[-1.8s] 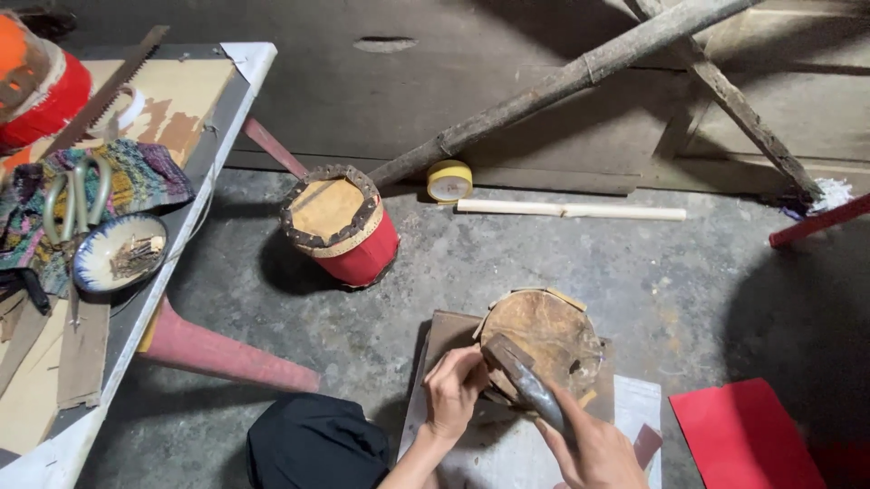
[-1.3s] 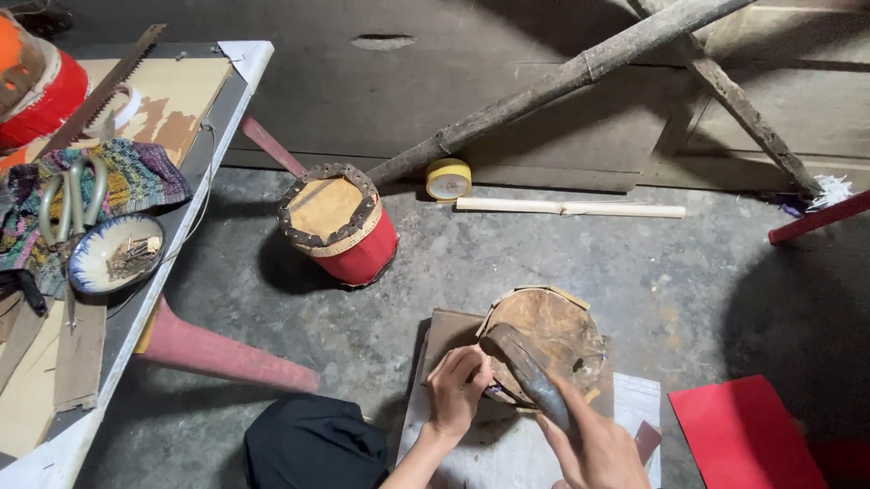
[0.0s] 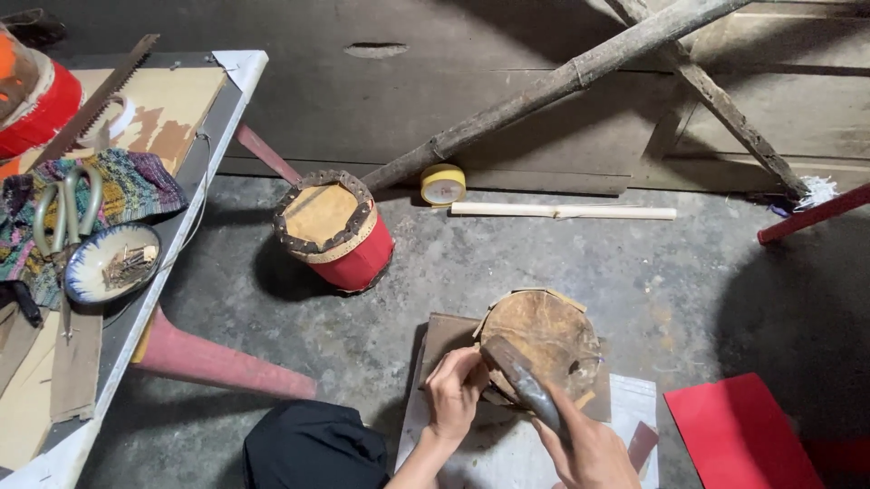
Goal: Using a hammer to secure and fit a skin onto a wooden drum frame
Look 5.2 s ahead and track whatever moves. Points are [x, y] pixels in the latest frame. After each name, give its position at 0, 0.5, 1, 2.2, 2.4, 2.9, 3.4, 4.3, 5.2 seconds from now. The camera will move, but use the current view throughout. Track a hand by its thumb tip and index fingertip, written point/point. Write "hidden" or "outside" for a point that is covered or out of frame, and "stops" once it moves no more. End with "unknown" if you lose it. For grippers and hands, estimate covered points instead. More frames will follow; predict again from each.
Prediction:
claw hammer with dark handle: [537, 397] [535, 395] [542, 394] [549, 416] [549, 417] [545, 414] [552, 404] [547, 394] [549, 395]
left hand: [477, 362]/[485, 357] [488, 372]/[486, 360] [481, 362]/[482, 369] [474, 336]/[467, 338] [488, 336]/[473, 321] [486, 340]/[482, 325] stops
right hand: [539, 425]/[540, 377] [539, 425]/[540, 374] [546, 428]/[550, 377] [549, 446]/[552, 404] [548, 445]/[549, 405] [546, 445]/[549, 406] [546, 429]/[550, 396] [541, 420]/[550, 385] [544, 423]/[551, 377]

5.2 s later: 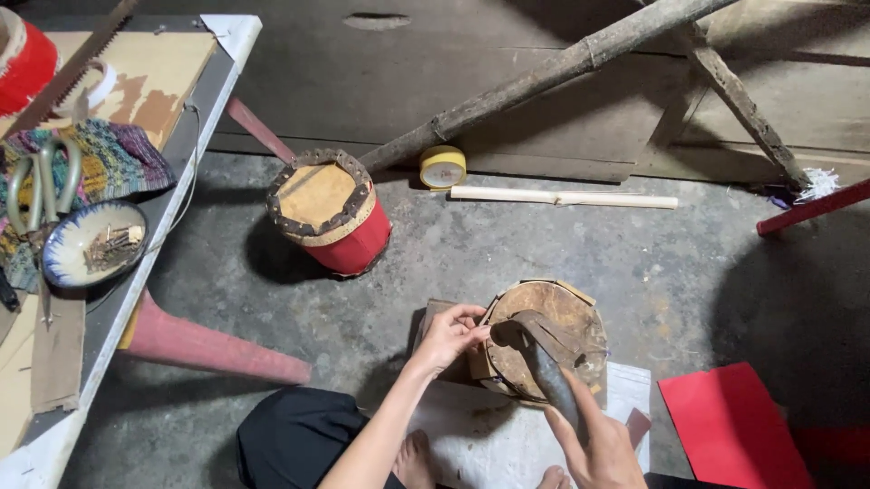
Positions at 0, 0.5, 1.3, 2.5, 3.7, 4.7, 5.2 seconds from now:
claw hammer with dark handle: [556, 387] [557, 392] [635, 383] [625, 381] [620, 366] stops
left hand: [489, 331]/[486, 315] [488, 332]/[484, 316] [490, 328]/[476, 306] [465, 342]/[464, 345] [511, 359]/[474, 325] [496, 349]/[472, 325] [491, 350]/[472, 326]
right hand: [551, 416]/[558, 370] [554, 422]/[562, 378] [627, 347]/[629, 335] [616, 346]/[619, 334] [603, 333]/[611, 321] stops

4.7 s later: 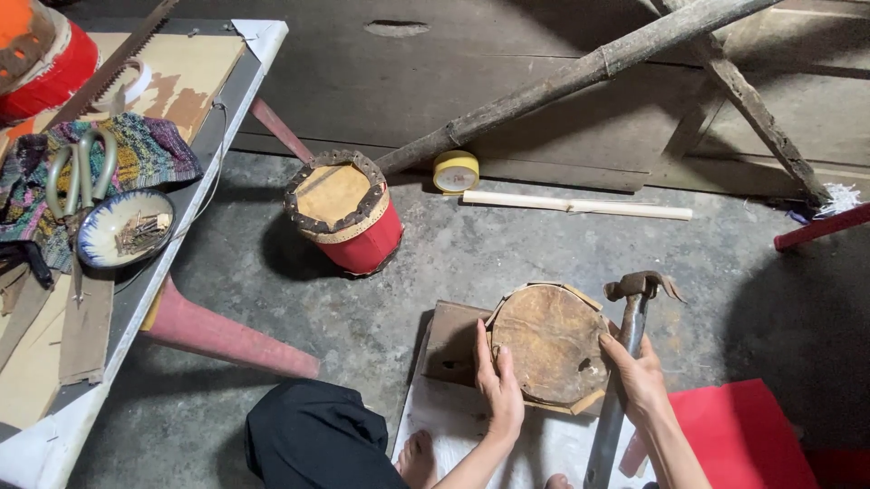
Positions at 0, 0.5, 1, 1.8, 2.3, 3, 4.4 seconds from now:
claw hammer with dark handle: [620, 369] [622, 370] [655, 367] [545, 393] [540, 381] [548, 384] [571, 391]
right hand: [602, 337]/[611, 323] [602, 336]/[611, 324] [634, 350]/[643, 347] [541, 418]/[547, 373] [535, 407]/[541, 363] [543, 408]/[546, 361] [552, 443]/[583, 374]

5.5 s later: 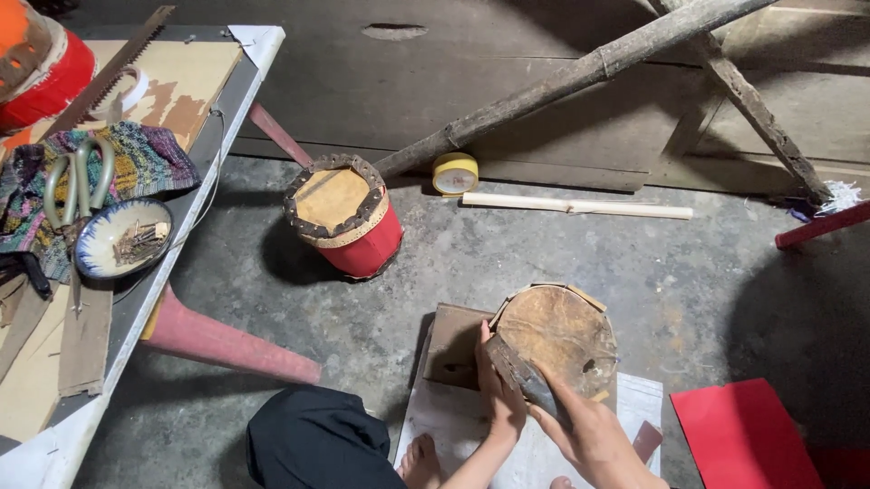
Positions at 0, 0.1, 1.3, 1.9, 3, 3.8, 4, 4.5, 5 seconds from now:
claw hammer with dark handle: [542, 394] [543, 393] [547, 395] [554, 404] [572, 394] [663, 413] [630, 416] [596, 425] [613, 387]
left hand: [503, 356]/[481, 323] [498, 353]/[482, 323] [496, 355]/[484, 322] [498, 363]/[484, 321] [500, 354]/[483, 324] [515, 311]/[520, 290] [511, 308]/[520, 288] [525, 318]/[525, 289] [499, 332]/[483, 299]
right hand: [535, 416]/[538, 365] [537, 417]/[539, 365] [540, 419]/[544, 361] [543, 424]/[551, 364] [562, 418]/[578, 371] [655, 391]/[668, 375] [618, 391]/[622, 371] [607, 394]/[606, 391] [612, 344]/[611, 333]

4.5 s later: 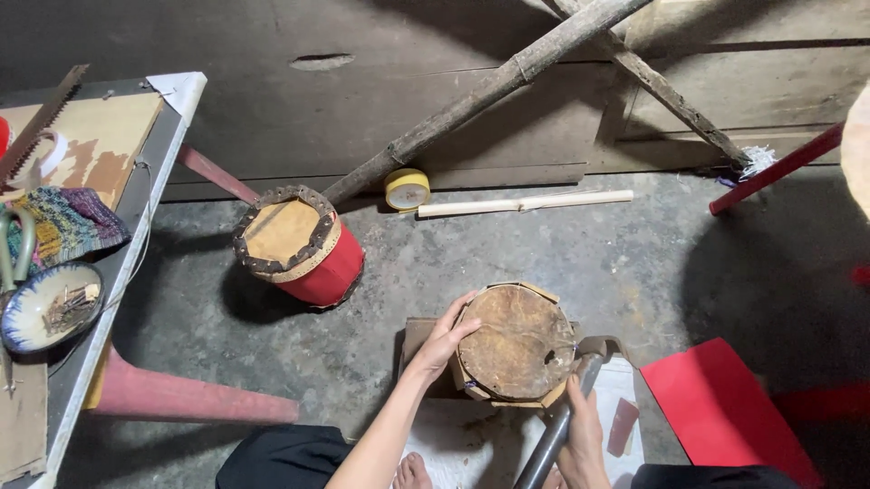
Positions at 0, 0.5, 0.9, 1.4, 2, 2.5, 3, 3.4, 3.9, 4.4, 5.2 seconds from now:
claw hammer with dark handle: [564, 412] [574, 372] [572, 349] [575, 338] [574, 341] [606, 368] [565, 419] [538, 430] [536, 427] [590, 420] [556, 408]
wooden drum frame with brown skin: [514, 344] [501, 333] [488, 339] [491, 330] [492, 330] [492, 332] [491, 335] [489, 334] [487, 334] [494, 332] [490, 315]
left hand: [480, 320]/[479, 291] [455, 338]/[438, 309] [449, 368]/[425, 353] [448, 362]/[429, 348] [492, 388]/[477, 361] [498, 387]/[496, 382] [494, 388]/[496, 391] [503, 393]/[501, 392] [498, 391]/[499, 389] [494, 384]/[494, 391] [508, 366]/[510, 366]
right hand: [570, 379]/[570, 376] [566, 331]/[565, 321] [542, 310]/[542, 290] [544, 300]/[558, 283] [550, 301]/[551, 285] [584, 359]/[588, 359] [550, 442]/[558, 431] [527, 454]/[529, 410] [527, 450]/[539, 401] [575, 389]/[585, 385] [547, 371]/[553, 352]

